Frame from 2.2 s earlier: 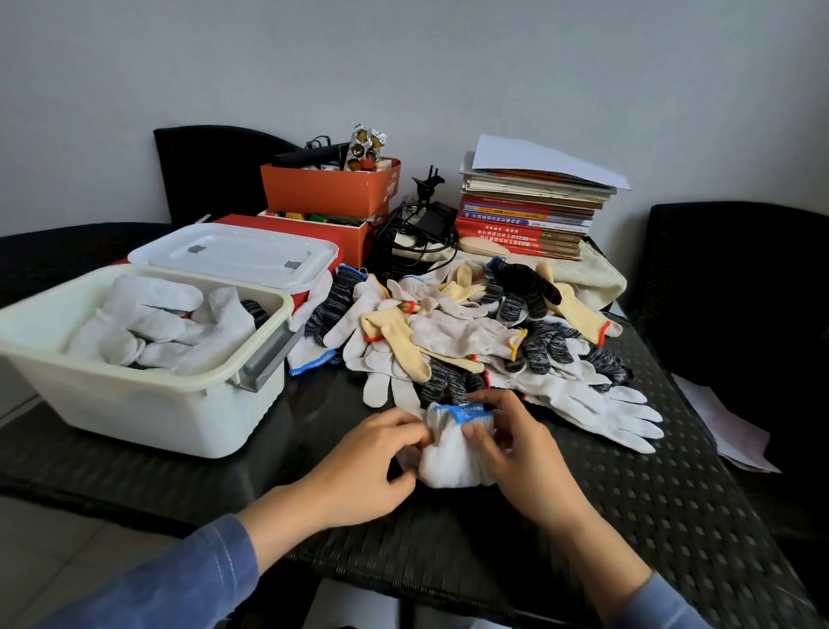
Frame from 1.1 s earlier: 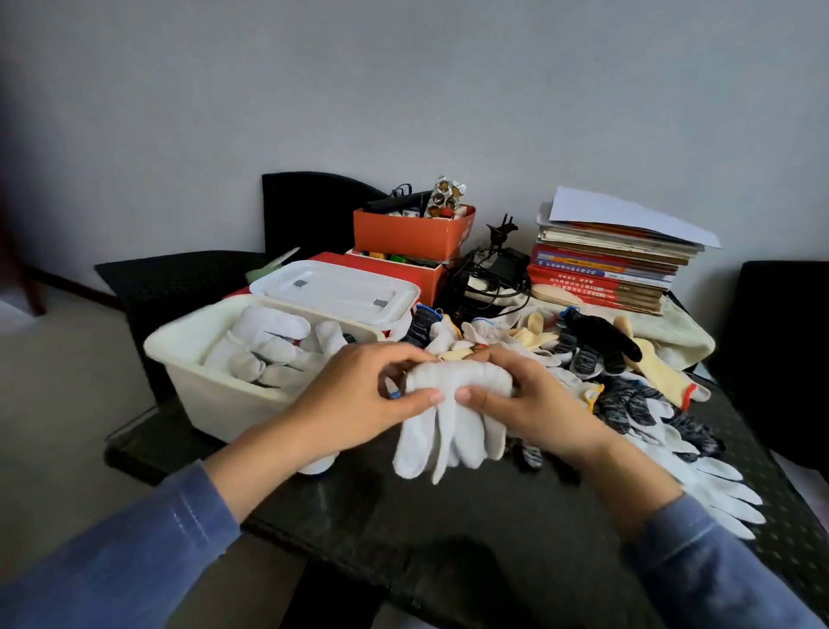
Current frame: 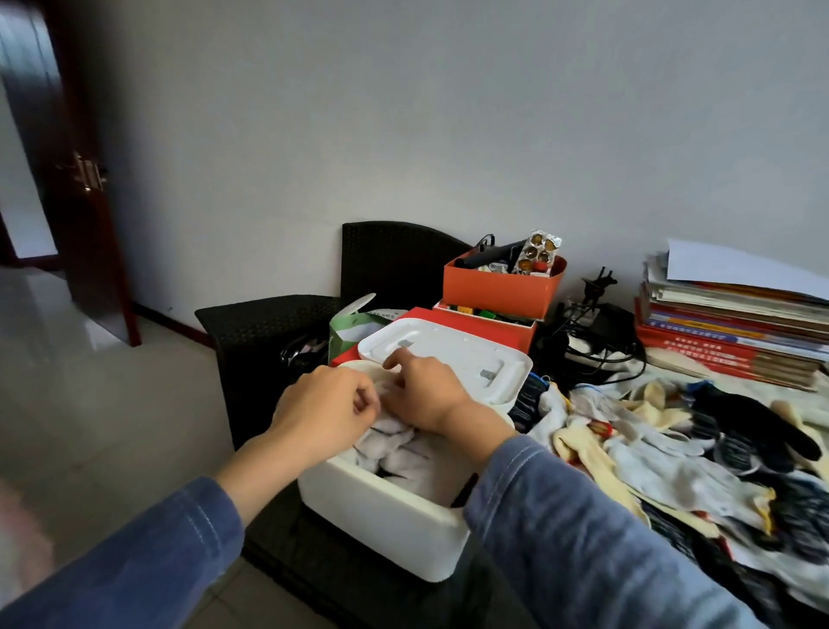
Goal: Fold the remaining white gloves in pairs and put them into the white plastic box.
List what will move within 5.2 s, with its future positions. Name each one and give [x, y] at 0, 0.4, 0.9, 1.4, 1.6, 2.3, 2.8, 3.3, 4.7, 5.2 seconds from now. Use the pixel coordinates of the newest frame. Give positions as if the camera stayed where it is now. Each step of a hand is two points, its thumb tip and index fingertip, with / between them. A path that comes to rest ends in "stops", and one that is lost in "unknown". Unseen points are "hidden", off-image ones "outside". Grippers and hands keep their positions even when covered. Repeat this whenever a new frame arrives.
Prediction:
white glove pair with blue cuffs: [383, 434] [367, 421] stops
white glove with yellow cuff: [680, 477] [680, 477] [683, 480] [779, 528] [744, 628] outside outside outside outside outside
white glove with yellow cuff: [551, 415] [551, 415] [551, 415] [559, 412] [554, 416] [751, 591] outside [737, 626] outside outside
left hand: [375, 402]/[380, 408] [545, 425]/[545, 432] [634, 480]/[636, 466] [566, 417]/[547, 425] [553, 413]/[546, 421] [779, 540]/[759, 533] [724, 602]/[668, 576] [722, 546]/[722, 545] [691, 574]/[673, 554] outside
right hand: [382, 389]/[386, 364] [612, 465]/[602, 450] [728, 554]/[710, 503] [770, 491]/[759, 494] [759, 582]/[750, 586] outside/[799, 530] outside/[795, 588] [828, 610]/[821, 609] outside outside

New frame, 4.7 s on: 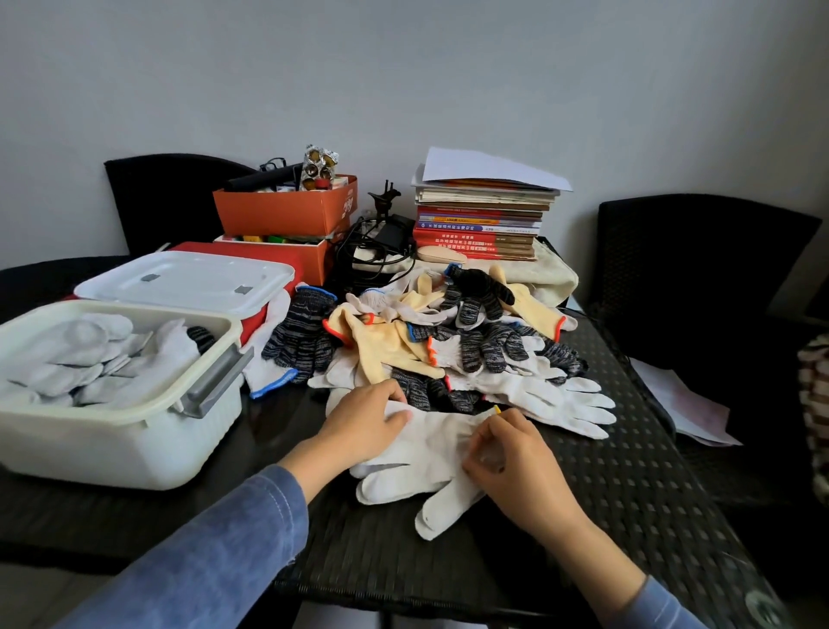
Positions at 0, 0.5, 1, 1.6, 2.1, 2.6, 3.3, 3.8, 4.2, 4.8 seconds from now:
white glove with yellow cuff: [443, 482] [450, 488] [445, 483] [436, 463] [453, 462] [421, 455] [389, 444] [284, 379] [54, 329] [70, 367]
white glove with yellow cuff: [425, 450] [443, 445] [449, 444] [436, 450] [443, 443] [420, 445] [387, 439] [289, 370] [64, 321] [71, 363]
left hand: [410, 405]/[401, 396] [456, 546]/[453, 501] [452, 473]/[454, 474] [449, 484]/[444, 450] [439, 477]/[446, 478] [422, 461]/[400, 478] [382, 456]/[381, 441] [248, 349]/[244, 332] [16, 325]/[1, 322] [55, 360]/[53, 338]
right hand: [468, 462]/[476, 454] [484, 464]/[477, 451] [469, 500]/[466, 484] [455, 468]/[470, 478] [491, 492]/[469, 462] [444, 465]/[451, 410] [398, 451]/[395, 424] [287, 330]/[288, 324] [45, 289]/[91, 279] [66, 330]/[112, 323]

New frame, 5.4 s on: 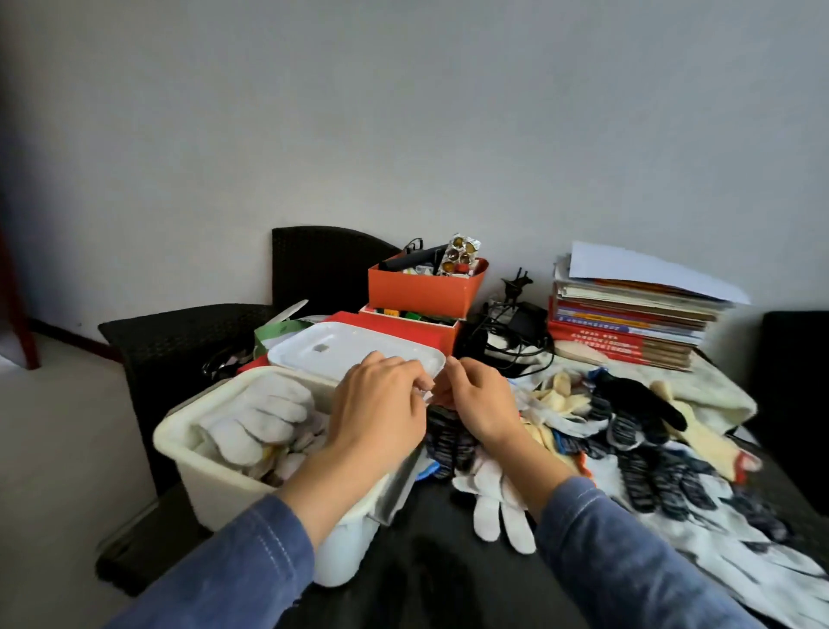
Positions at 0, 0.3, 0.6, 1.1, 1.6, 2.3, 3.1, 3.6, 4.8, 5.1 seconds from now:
white glove with orange cuff: [606, 472] [607, 478] [608, 483] [610, 480] [639, 517] [586, 620] [555, 592] outside outside outside
white glove with orange cuff: hidden hidden hidden hidden [742, 504] [742, 504] [715, 498] [720, 482] outside outside
dark speckled glove with blue cuff: [661, 480] [661, 480] [661, 480] [661, 480] [644, 573] [564, 520] stops
left hand: [416, 380]/[438, 378] [528, 434]/[544, 435] [555, 458]/[570, 455] [550, 476]/[568, 477] [593, 494]/[621, 480] [611, 571]/[610, 583] [567, 533]/[560, 540] [614, 581]/[606, 581] [572, 596]/[545, 602] [564, 599]/[534, 561]
right hand: [454, 361]/[445, 394] [592, 459]/[591, 467] [582, 488]/[594, 472] [597, 482]/[601, 473] [678, 503]/[651, 474] [695, 576]/[679, 563] [655, 493]/[674, 488] [686, 447]/[682, 463] [653, 623]/[655, 601] outside/[648, 596]

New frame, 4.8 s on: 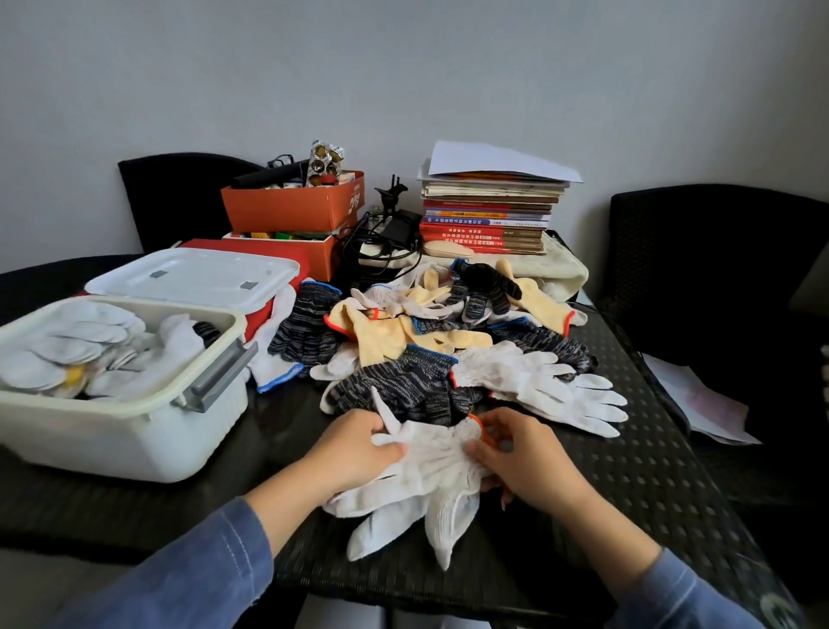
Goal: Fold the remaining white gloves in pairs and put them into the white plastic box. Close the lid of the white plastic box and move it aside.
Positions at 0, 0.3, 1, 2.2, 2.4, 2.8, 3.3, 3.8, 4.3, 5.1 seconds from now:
white glove with orange cuff: [421, 508] [422, 508] [446, 483] [399, 493] [414, 483] [396, 484] [376, 464] [355, 466] [247, 392] [166, 371]
white glove with orange cuff: [425, 460] [421, 468] [433, 455] [367, 469] [365, 460] [341, 470] [334, 458] [297, 460] [129, 384] [80, 358]
left hand: [406, 439]/[376, 446] [391, 440]/[368, 419] [430, 541]/[448, 536] [393, 470]/[392, 443] [402, 518]/[396, 514] [377, 520]/[360, 506] [342, 467]/[353, 424] [321, 475]/[355, 440] [135, 439]/[168, 397] [155, 354]/[178, 302]
right hand: [467, 443]/[471, 427] [466, 448]/[467, 425] [467, 450]/[470, 428] [427, 522]/[432, 501] [429, 513]/[428, 498] [391, 532]/[398, 475] [392, 451]/[404, 407] [363, 501]/[345, 455] [251, 344]/[234, 335] [169, 315]/[181, 340]

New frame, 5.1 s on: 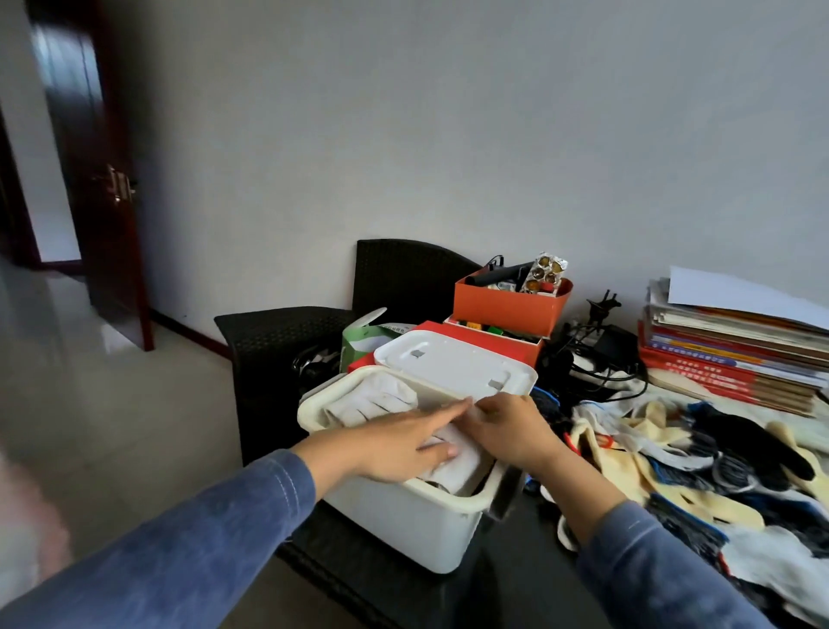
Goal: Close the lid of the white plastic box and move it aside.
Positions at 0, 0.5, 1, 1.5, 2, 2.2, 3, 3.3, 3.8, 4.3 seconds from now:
white glove with orange cuff: [453, 455] [466, 453] [467, 445] hidden hidden hidden hidden hidden hidden hidden
white plastic box: [408, 490] [408, 490] [408, 490] [408, 490] [408, 490] [408, 490] [408, 495] [406, 492] [425, 465] [492, 355]
white plastic lid with grey handle: [455, 364] [455, 367] [463, 290] [424, 401] [415, 423] [417, 428] [413, 427] [406, 426] [428, 397] [495, 304]
left hand: [458, 448]/[471, 400] [465, 462]/[476, 421] [469, 450]/[470, 405] [319, 348]/[316, 370] [324, 385]/[334, 381] [325, 393]/[328, 380] [321, 389]/[322, 376] [314, 388]/[316, 377] [327, 363]/[334, 357] [385, 274]/[398, 274]
right hand: [462, 411]/[464, 434] [521, 428]/[499, 394] [532, 319]/[528, 328] [513, 414]/[502, 408] [510, 421]/[512, 408] [511, 431]/[510, 424] [502, 427]/[510, 454] [492, 417]/[505, 431] [501, 398]/[501, 414] [573, 307]/[570, 326]

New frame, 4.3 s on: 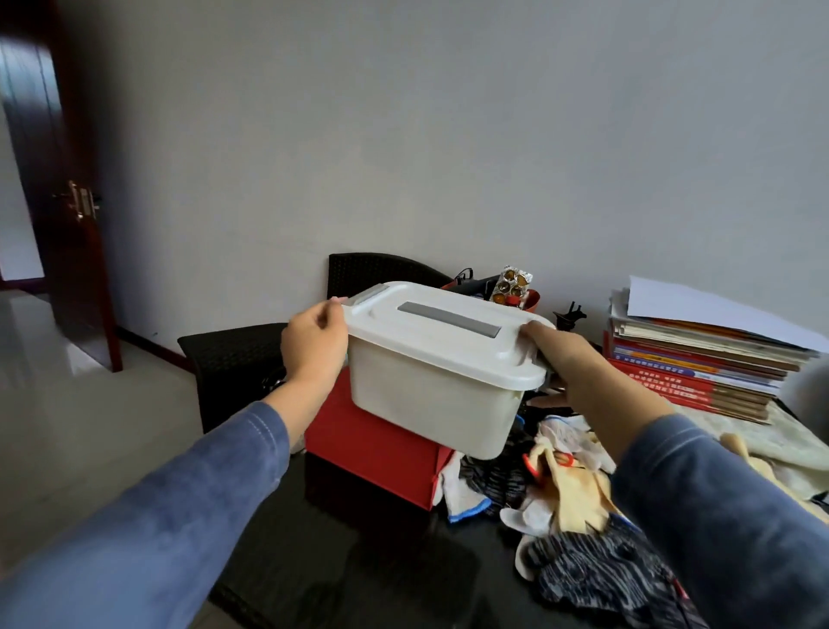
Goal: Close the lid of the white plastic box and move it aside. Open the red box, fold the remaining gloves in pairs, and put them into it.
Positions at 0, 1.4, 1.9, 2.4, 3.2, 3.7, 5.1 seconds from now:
white plastic box: [438, 383] [446, 331] [426, 374] [451, 382] [450, 376] stops
white plastic lid with grey handle: [447, 327] [454, 293] [425, 346] [452, 356] stops
red box with hinged lid: [376, 441] [377, 408] [363, 411] [380, 412] [369, 455] [379, 482] [327, 536]
left hand: [330, 299]/[346, 299] [416, 367]/[417, 368] [409, 376]/[407, 375] [424, 372]/[419, 373] [375, 396]/[332, 385] [367, 405]/[334, 396] [305, 351]/[337, 300]
right hand: [522, 329]/[522, 347] [500, 303]/[502, 306] [469, 346]/[473, 353] [499, 350]/[504, 371] [456, 397]/[476, 406] [467, 400]/[493, 426] [392, 464]/[426, 490]

